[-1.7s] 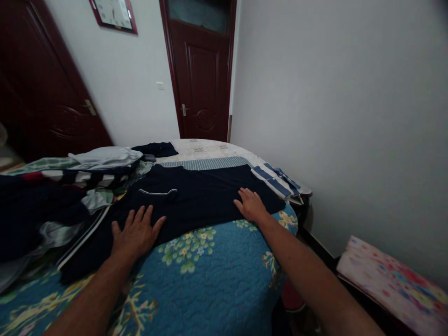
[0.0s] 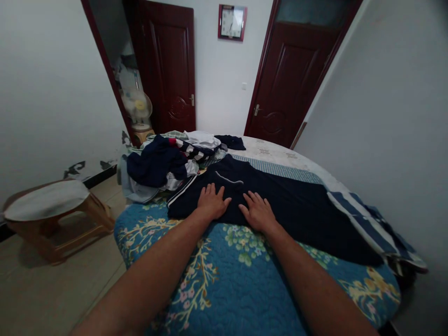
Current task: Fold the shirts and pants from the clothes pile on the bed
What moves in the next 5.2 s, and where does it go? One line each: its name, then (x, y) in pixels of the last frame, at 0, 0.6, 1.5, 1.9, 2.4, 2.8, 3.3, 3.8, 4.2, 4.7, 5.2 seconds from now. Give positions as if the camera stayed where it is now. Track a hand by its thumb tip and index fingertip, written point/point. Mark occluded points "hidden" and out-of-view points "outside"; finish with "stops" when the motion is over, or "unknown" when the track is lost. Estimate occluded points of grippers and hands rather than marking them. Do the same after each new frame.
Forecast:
left hand: (231, 198)/(223, 187) (215, 180)/(211, 170) (213, 176)/(212, 174) (212, 191)/(217, 186) (215, 184)/(216, 182) (213, 179)/(213, 178) (213, 193)/(213, 193) (206, 195)/(207, 190) (206, 190)/(206, 189) (204, 184)/(207, 184) (228, 204)/(222, 191)
right hand: (241, 205)/(245, 195) (270, 201)/(275, 194) (272, 201)/(274, 194) (272, 201)/(274, 195) (246, 191)/(245, 183) (231, 187)/(231, 180) (241, 186)/(238, 184) (245, 190)/(238, 184) (246, 184)/(243, 180) (220, 200)/(228, 188) (230, 196)/(235, 187)

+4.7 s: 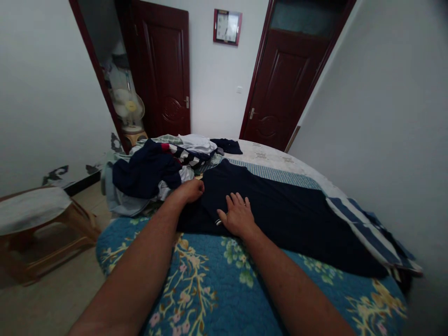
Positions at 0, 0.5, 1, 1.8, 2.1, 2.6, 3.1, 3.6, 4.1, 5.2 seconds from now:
left hand: (200, 192)/(203, 192) (226, 215)/(220, 199) (226, 217)/(209, 197) (222, 216)/(208, 196) (221, 216)/(207, 196) (216, 214)/(205, 196) (231, 190)/(229, 181) (230, 191)/(226, 182) (230, 190)/(226, 182) (230, 189)/(219, 179)
right hand: (218, 210)/(226, 196) (229, 204)/(233, 195) (245, 205)/(253, 196) (299, 210)/(305, 205) (298, 208)/(305, 204) (303, 206)/(310, 203) (286, 200)/(284, 194) (293, 187)/(297, 183) (302, 186)/(302, 187) (298, 190)/(309, 192)

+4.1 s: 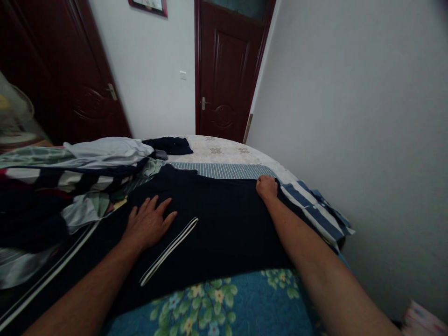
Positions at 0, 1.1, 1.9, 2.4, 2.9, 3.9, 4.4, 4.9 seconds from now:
navy polo shirt with white trim: (212, 225) (215, 224) (212, 225) (211, 228) (210, 227) (209, 236) (207, 234) (212, 238)
left hand: (174, 212)/(169, 199) (173, 210)/(158, 199) (159, 194)/(141, 193) (171, 171)/(161, 172) (165, 162)/(163, 159) (136, 234)/(133, 234) (118, 251)/(127, 252) (158, 246)/(155, 228)
right hand: (259, 180)/(259, 181) (255, 186)/(266, 184) (265, 178)/(268, 181) (274, 178)/(273, 178) (280, 177)/(276, 175) (299, 200)/(293, 195) (302, 209)/(295, 204) (301, 212)/(295, 206)

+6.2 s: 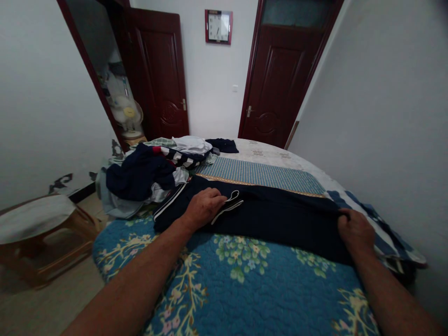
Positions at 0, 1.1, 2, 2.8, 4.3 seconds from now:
navy polo shirt with white trim: (256, 213) (251, 211) (256, 213) (255, 212) (243, 212)
left hand: (224, 205)/(226, 205) (217, 198)/(217, 200) (197, 193)/(196, 196) (202, 183)/(199, 177) unknown
right hand: (341, 216)/(338, 211) (270, 196)/(266, 195) (234, 223)/(228, 208) (237, 223)/(232, 223) (263, 209)/(259, 206)

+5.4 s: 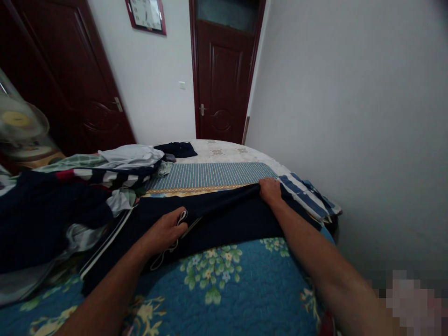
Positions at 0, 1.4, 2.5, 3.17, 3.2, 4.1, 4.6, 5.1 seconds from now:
navy polo shirt with white trim: (206, 219) (206, 220) (209, 219) (215, 225) (215, 225) (215, 225) (215, 225) (213, 230)
left hand: (184, 225)/(184, 226) (182, 238)/(183, 241) (169, 211)/(169, 200) (186, 220)/(185, 209) (186, 221)/(184, 209) (167, 220)/(157, 212) (172, 225)/(178, 221) (169, 223)/(176, 219)
right hand: (264, 186)/(261, 185) (293, 200)/(290, 200) (283, 184)/(284, 182) (222, 206)/(220, 196) (219, 208)/(218, 198) (266, 196)/(272, 193) (250, 208)/(249, 195) (173, 257)/(171, 255)

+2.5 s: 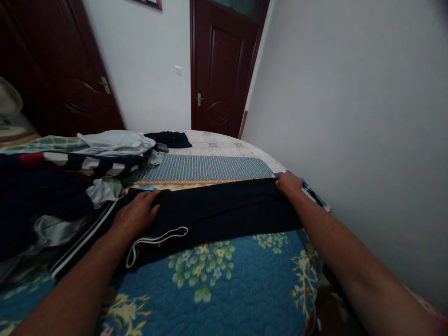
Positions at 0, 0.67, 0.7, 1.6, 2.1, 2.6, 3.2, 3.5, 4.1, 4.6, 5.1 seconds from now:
navy polo shirt with white trim: (202, 214) (208, 221) (208, 221) (208, 221) (208, 221) (205, 226) (201, 220) (206, 220) (201, 217) stops
left hand: (158, 204)/(159, 192) (177, 215)/(176, 202) (176, 215)/(174, 202) (155, 214)/(145, 205) (161, 219)/(167, 215) (157, 217)/(165, 213) (153, 211)/(160, 204) (152, 209)/(157, 200) (173, 217)/(180, 204) (174, 218)/(175, 203) (176, 217)/(172, 201)
right hand: (278, 181)/(279, 179) (215, 201)/(213, 190) (213, 203)/(211, 192) (261, 192)/(267, 189) (244, 204)/(244, 190) (160, 254)/(158, 252) (184, 205)/(186, 201) (189, 206)/(189, 201) (169, 229)/(172, 208) (179, 226)/(194, 203) (238, 206)/(247, 196)

